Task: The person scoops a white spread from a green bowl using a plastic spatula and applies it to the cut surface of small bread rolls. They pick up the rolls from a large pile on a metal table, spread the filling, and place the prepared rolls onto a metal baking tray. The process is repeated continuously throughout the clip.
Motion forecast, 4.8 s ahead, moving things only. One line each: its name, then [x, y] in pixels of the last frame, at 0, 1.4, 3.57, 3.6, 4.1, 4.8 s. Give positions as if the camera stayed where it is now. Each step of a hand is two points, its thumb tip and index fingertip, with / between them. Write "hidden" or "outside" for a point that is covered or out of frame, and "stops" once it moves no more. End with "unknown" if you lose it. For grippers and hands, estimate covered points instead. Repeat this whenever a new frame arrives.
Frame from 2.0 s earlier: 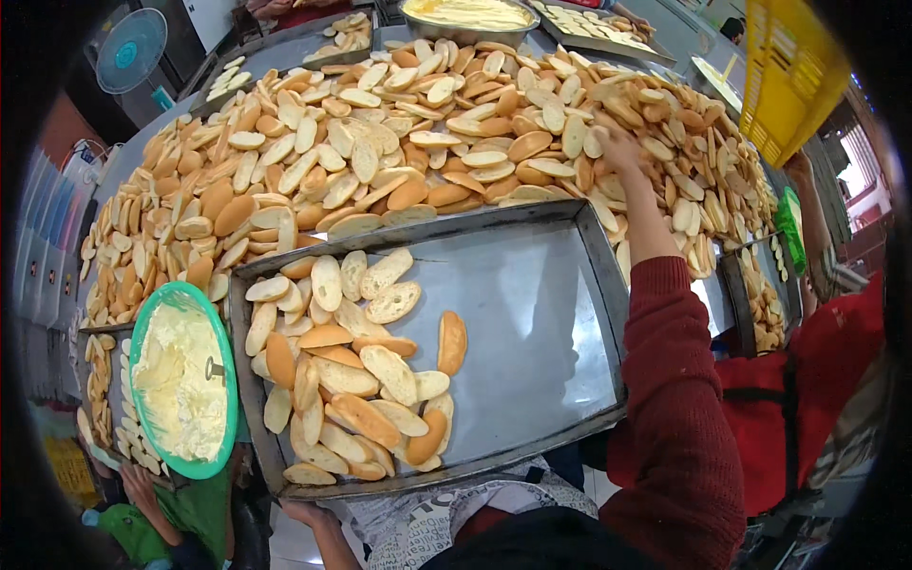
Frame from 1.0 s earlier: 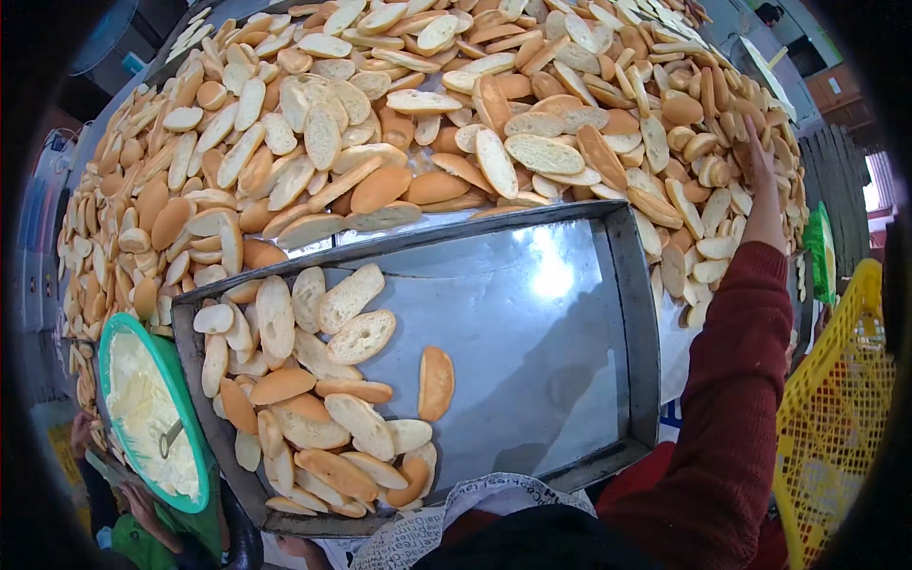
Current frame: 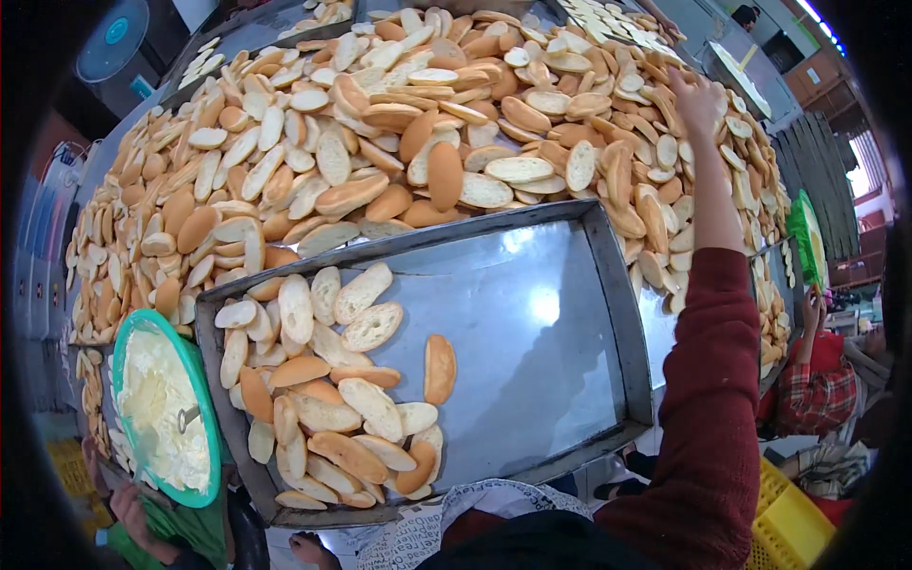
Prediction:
left hand: [287, 531]/[298, 532] [298, 544]/[303, 551] [316, 534]/[324, 539] [316, 535]/[325, 540] [327, 546]/[334, 551] [331, 558]/[341, 563]
right hand: [668, 73]/[691, 73] [653, 78]/[665, 77] [573, 121]/[578, 118] [541, 103]/[548, 98] [473, 195]/[455, 158] [628, 46]/[653, 45]

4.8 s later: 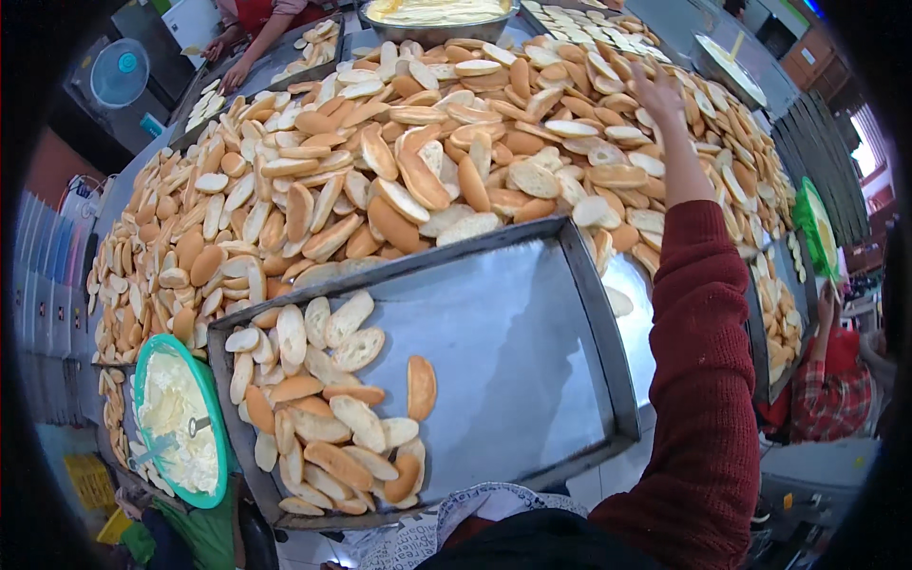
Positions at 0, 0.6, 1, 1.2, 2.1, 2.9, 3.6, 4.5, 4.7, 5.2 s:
left hand: [327, 558]/[336, 564] [324, 554]/[331, 560] [342, 556]/[348, 563] [349, 559]/[355, 565] [273, 508]/[270, 489] [271, 493]/[254, 477] [282, 562]/[274, 542] outside/[320, 559] outside outside
right hand: [628, 65]/[656, 61] [464, 75]/[467, 63] [254, 163]/[259, 146] [259, 142]/[274, 105] [606, 349]/[624, 310] [519, 424]/[520, 391] outside outside outside outside

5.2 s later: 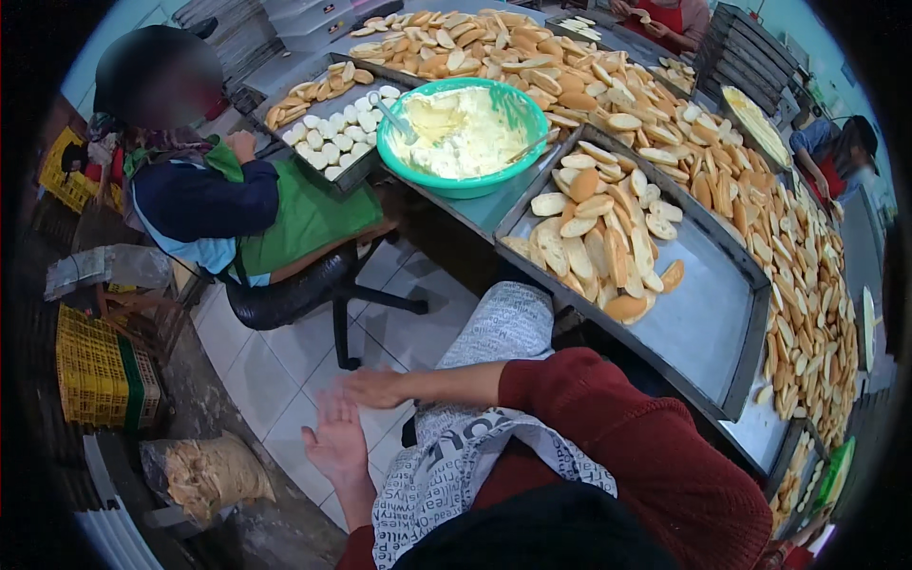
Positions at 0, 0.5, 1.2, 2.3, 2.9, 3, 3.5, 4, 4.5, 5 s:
white plastic spatula: [527, 151] [527, 151] [527, 151] [527, 151] [527, 151] [527, 151] [525, 120] [524, 117] [563, 119] [524, 115]
halved bread roll: [551, 251] [551, 251] [551, 251] [551, 251] [551, 251] [551, 251] [551, 251] [551, 251] [551, 251] [532, 211]
left hand: [288, 423]/[300, 387] [389, 416]/[356, 403] [461, 297]/[430, 268] [479, 245]/[486, 260] [431, 255]/[445, 263] [416, 273]/[430, 280] [413, 270]/[428, 277] [448, 263]/[462, 269] [528, 234]/[520, 213] [536, 219]/[516, 201]
right hand: [338, 406]/[335, 388] [310, 333]/[297, 341] [628, 240]/[633, 216] [607, 344]/[618, 335] [567, 178]/[572, 155] [550, 162]/[546, 137] [566, 117]/[565, 116] [561, 154]/[566, 143] [596, 162]/[593, 164] [560, 128]/[560, 120]

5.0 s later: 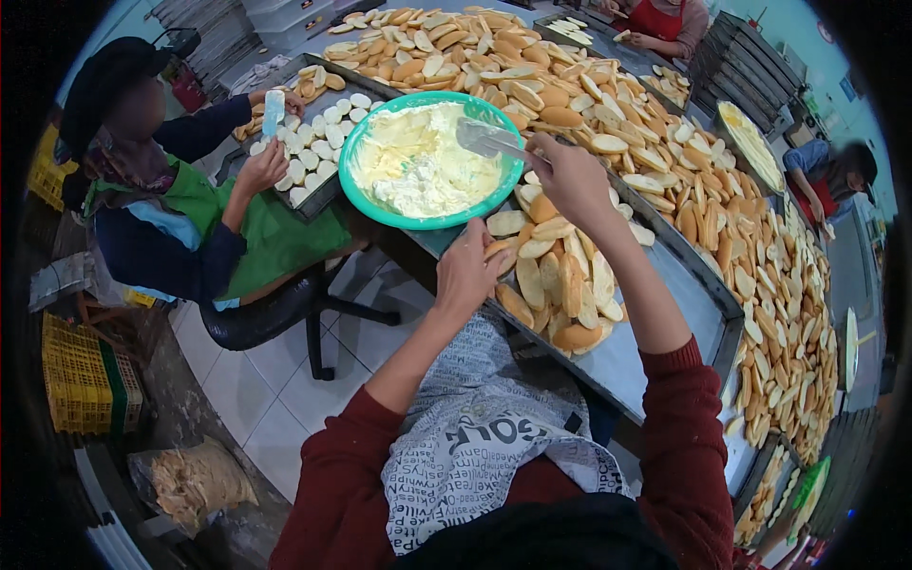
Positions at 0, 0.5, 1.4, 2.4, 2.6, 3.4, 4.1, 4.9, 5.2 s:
white plastic spatula: [497, 144] [444, 178] [470, 179] [529, 246] [529, 258] [567, 291] [624, 257] [736, 379] [749, 398]
halved bread roll: [500, 254] [434, 308] [397, 279] [507, 239] [502, 237] [508, 237] [582, 290] [705, 309] [717, 314]
left hand: [506, 256]/[484, 237] [434, 311]/[437, 298] [384, 287]/[396, 271] [489, 249]/[504, 234] [482, 251]/[494, 232] [489, 249]/[491, 223] [552, 295]/[559, 263] [697, 316]/[690, 290] [699, 320]/[702, 295]
right hand: [536, 161]/[538, 151] [501, 172]/[472, 168] [504, 174]/[497, 171] [568, 301]/[562, 273] [578, 315]/[569, 285] [619, 349]/[606, 312] [635, 315]/[642, 285] [712, 414]/[723, 406] [721, 427]/[730, 419]

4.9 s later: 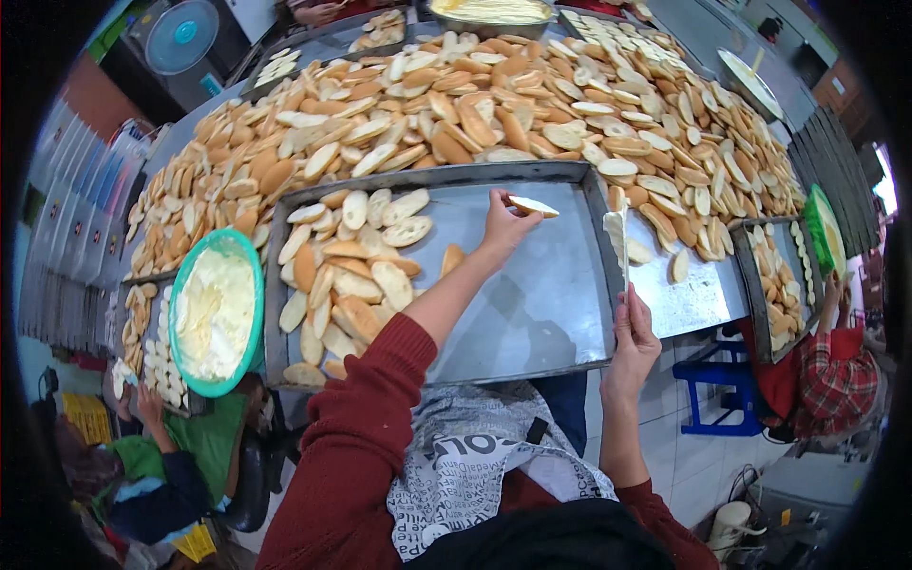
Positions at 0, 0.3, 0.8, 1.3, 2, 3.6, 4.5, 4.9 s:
white plastic spatula: [620, 249] [658, 250] [662, 256] [604, 241] [514, 253] [484, 262] [465, 297] [484, 283]
halved bread roll: [533, 207] [560, 193] [564, 186] stops
halved bread roll: [408, 231] [408, 231] [408, 231] [406, 234] [434, 259] [443, 275] [405, 260] [432, 279]
left hand: [541, 213]/[515, 196] [557, 207]/[538, 184] [558, 200]/[537, 183] [400, 239]/[388, 224] [416, 258]/[436, 244] [423, 279]/[449, 268] [407, 276]/[405, 251] [427, 285]/[432, 255]
right hand: [621, 306]/[630, 286] [648, 305]/[656, 286] [655, 308]/[662, 292] [605, 303]/[608, 281] [535, 309]/[526, 288] [511, 310]/[509, 286] [545, 339]/[510, 313] [543, 326]/[511, 301]

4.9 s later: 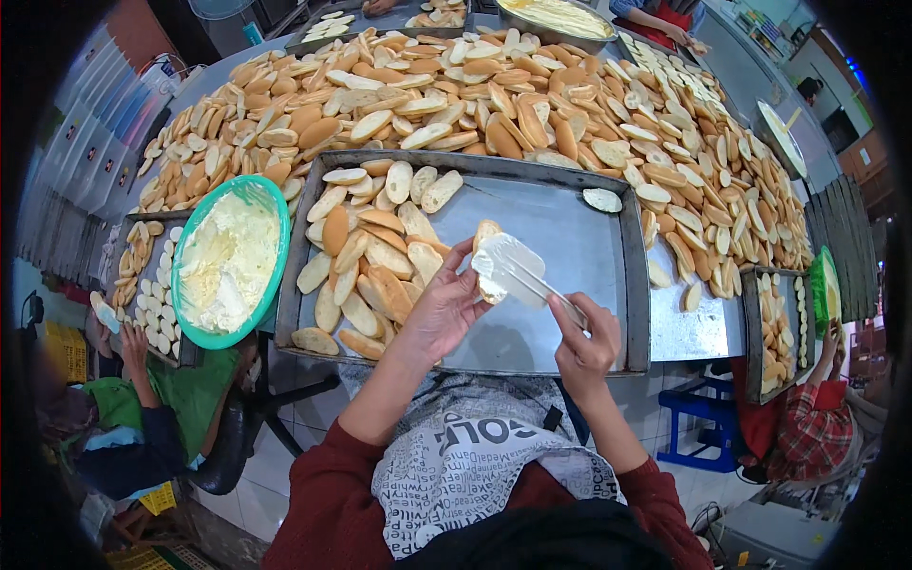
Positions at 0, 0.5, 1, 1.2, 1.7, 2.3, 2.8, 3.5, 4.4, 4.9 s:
white plastic spatula: [526, 276] [525, 279] [523, 293] [541, 309] [636, 281] [651, 295] [639, 286] [577, 262] [541, 285] [535, 269]
halved bread roll: [489, 262] [472, 246] [489, 250] [483, 241] [572, 233] [606, 218] stops
halved bread roll: [493, 257] [493, 257] [493, 257] [493, 257] [493, 257] [493, 257] [493, 257] [524, 255] [486, 246] [504, 268]
left hand: [474, 268]/[478, 240] [462, 256]/[456, 224] [480, 260]/[471, 227] [475, 252]/[463, 220] [566, 242]/[555, 213] [590, 227]/[588, 204] [518, 223]/[508, 194] [505, 244]/[523, 239] [463, 246]/[485, 230] [482, 260]/[495, 230]
right hand: [572, 328]/[552, 298] [577, 334]/[563, 299] [583, 339]/[568, 313] [593, 349]/[580, 325] [651, 333]/[655, 313] [662, 345]/[667, 327] [649, 337]/[651, 318] [594, 315]/[593, 295] [585, 339]/[576, 308] [585, 323]/[566, 291]

